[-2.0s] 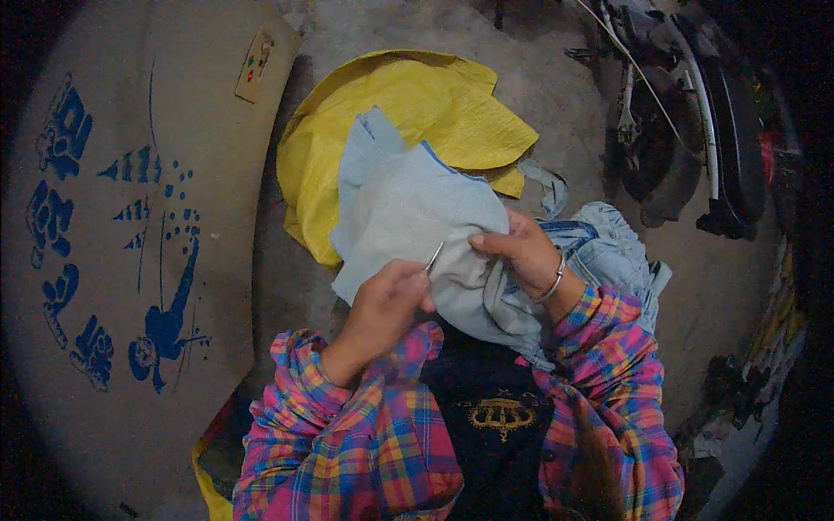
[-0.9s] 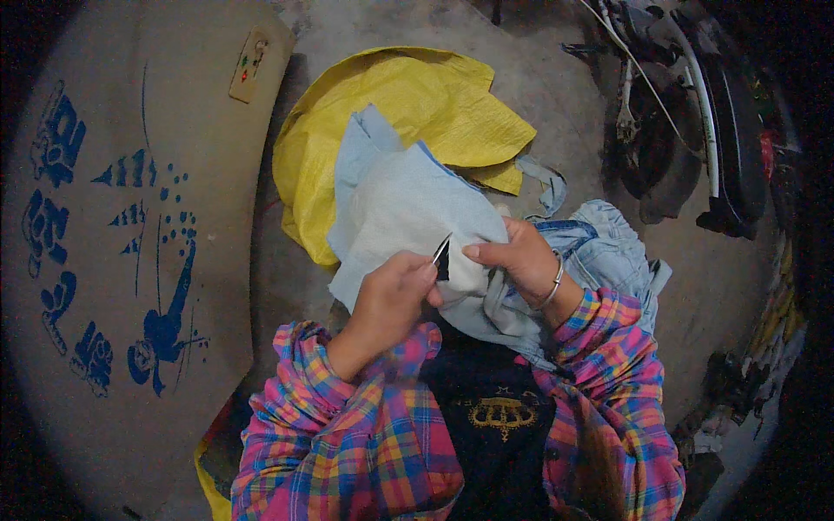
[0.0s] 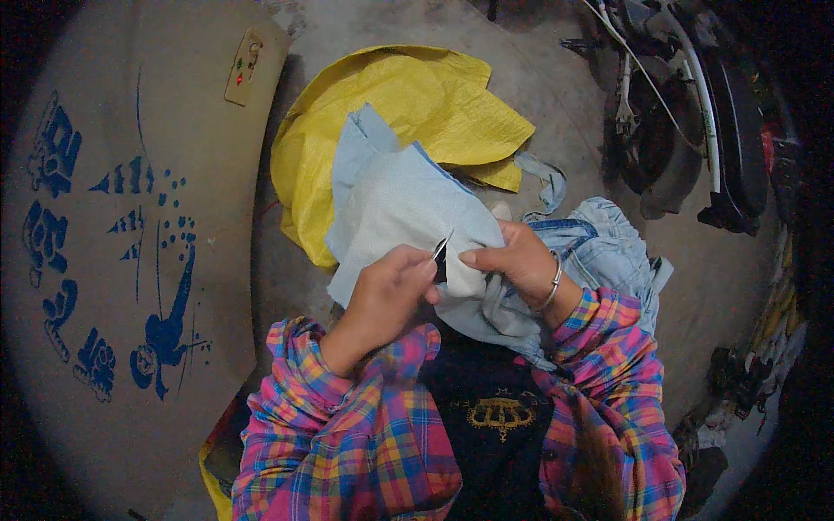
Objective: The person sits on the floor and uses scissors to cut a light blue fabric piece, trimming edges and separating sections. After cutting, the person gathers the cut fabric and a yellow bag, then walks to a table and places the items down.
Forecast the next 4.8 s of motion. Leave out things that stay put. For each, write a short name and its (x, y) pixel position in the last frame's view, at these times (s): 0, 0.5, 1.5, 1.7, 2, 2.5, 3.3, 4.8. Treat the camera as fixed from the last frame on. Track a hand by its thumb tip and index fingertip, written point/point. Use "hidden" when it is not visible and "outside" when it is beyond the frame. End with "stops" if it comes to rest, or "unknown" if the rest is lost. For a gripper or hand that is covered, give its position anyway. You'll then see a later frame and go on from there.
small metal thread snips: (437, 253) (433, 256) (351, 258) (346, 266) (307, 272) (423, 273) (425, 267) (434, 260)
small light blue denim piece: (383, 195) (385, 194) (387, 205) (385, 209) (380, 212) (378, 213) (380, 208) (384, 200)
left hand: (429, 266)/(436, 269) (425, 269)/(435, 270) (370, 273)/(349, 253) (361, 269)/(350, 258) (338, 275)/(322, 257) (441, 291)/(431, 259) (411, 294)/(409, 278) (424, 277)/(427, 276)
right hand: (466, 260)/(455, 244) (466, 262)/(454, 243) (482, 232)/(470, 213) (480, 230)/(467, 214) (461, 247)/(457, 230) (469, 248)/(455, 227) (467, 249)/(458, 242) (466, 260)/(458, 248)

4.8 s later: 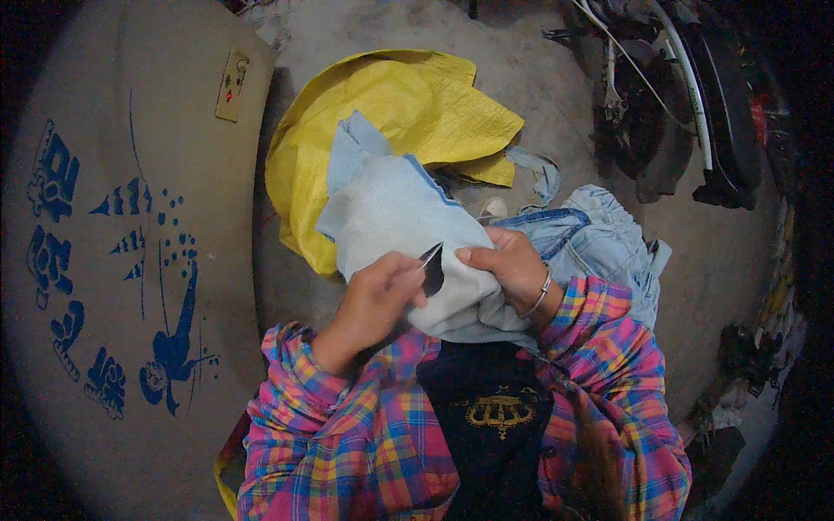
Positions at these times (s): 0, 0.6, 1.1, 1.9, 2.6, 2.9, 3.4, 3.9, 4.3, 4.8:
small metal thread snips: (427, 259) (430, 255) (431, 259) (437, 252) (435, 255) (433, 258) (440, 252) (439, 242) (441, 249) (444, 247)
left hand: (418, 276)/(422, 276) (423, 269)/(425, 271) (418, 274)/(424, 277) (430, 265)/(434, 266) (425, 270)/(429, 271) (424, 272)/(428, 275) (432, 265)/(435, 268) (429, 261)/(435, 258) (432, 269)/(434, 257) (437, 267)/(440, 256)
right hand: (460, 257)/(452, 246) (458, 260)/(449, 250) (458, 262)/(451, 253) (457, 263)/(447, 258) (456, 261)/(449, 259) (455, 264)/(449, 261) (457, 262)/(449, 263) (472, 243)/(464, 221) (465, 249)/(455, 231) (466, 253)/(456, 237)

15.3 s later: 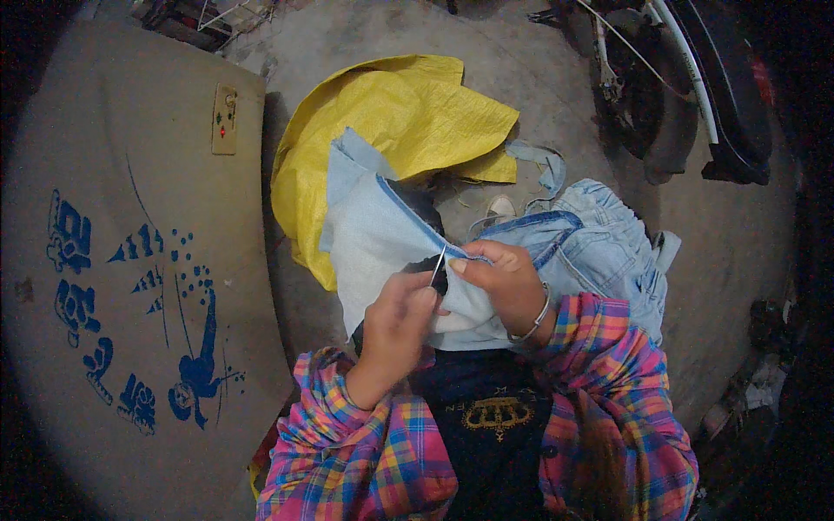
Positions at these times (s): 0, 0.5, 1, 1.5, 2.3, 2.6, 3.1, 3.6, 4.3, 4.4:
small metal thread snips: (437, 267) (436, 267) (431, 269) (319, 306) (353, 315) (366, 301) (359, 284) (400, 291) (282, 402) (270, 436)
light blue denim garment: (563, 257) (563, 257) (560, 258) (528, 271) (597, 261) (771, 225) (700, 120) (698, 132) stops
small light blue denim piece: (369, 225) (368, 226) (364, 227) (350, 230) (341, 230) (347, 228) (343, 220) (344, 248) (532, 360) (549, 388)
left hand: (429, 294)/(430, 279) (426, 298)/(428, 284) (422, 299)/(425, 284) (339, 307)/(327, 289) (372, 327)/(366, 313) (379, 314)/(374, 299) (369, 300)/(352, 282) (401, 304)/(388, 287) (313, 419)/(287, 401) (321, 465)/(292, 455)
right hand: (456, 264)/(451, 261) (451, 265)/(446, 263) (447, 274)/(444, 266) (571, 212)/(563, 188) (670, 306)/(685, 278) (791, 250)/(790, 241) unknown

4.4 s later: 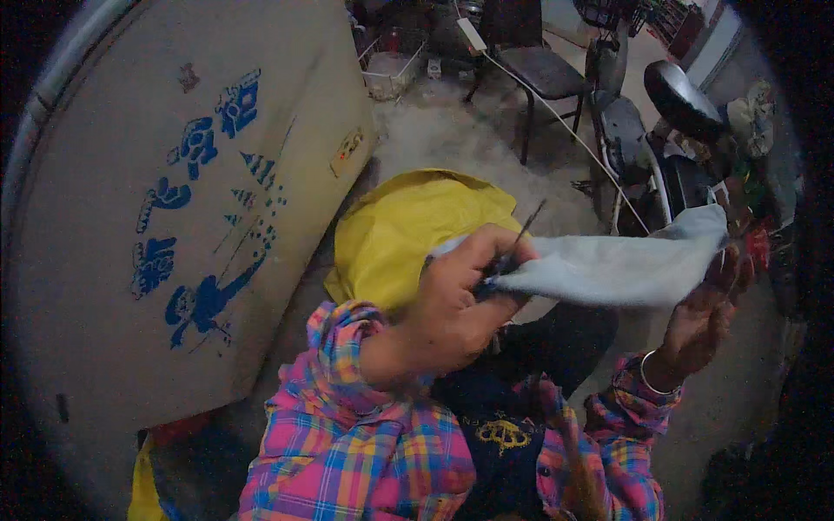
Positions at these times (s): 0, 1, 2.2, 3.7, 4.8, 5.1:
small metal thread snips: (506, 258) hidden (369, 207) (443, 271) (719, 143) (760, 347)
small light blue denim piece: (606, 270) (685, 418) (549, 296) (625, 229) hidden hidden
yellow woven sack: (410, 225) (410, 225) (427, 230) (466, 296) hidden hidden
left hand: (512, 297)/(518, 268) (597, 383)/(620, 324) (386, 215)/(382, 207) (449, 274)/(446, 263) (736, 175)/(727, 185) (764, 361)/(752, 372)
right hand: (706, 297)/(718, 255) (723, 360)/(713, 330) (553, 292)/(539, 285) (642, 249)/(624, 236) unknown

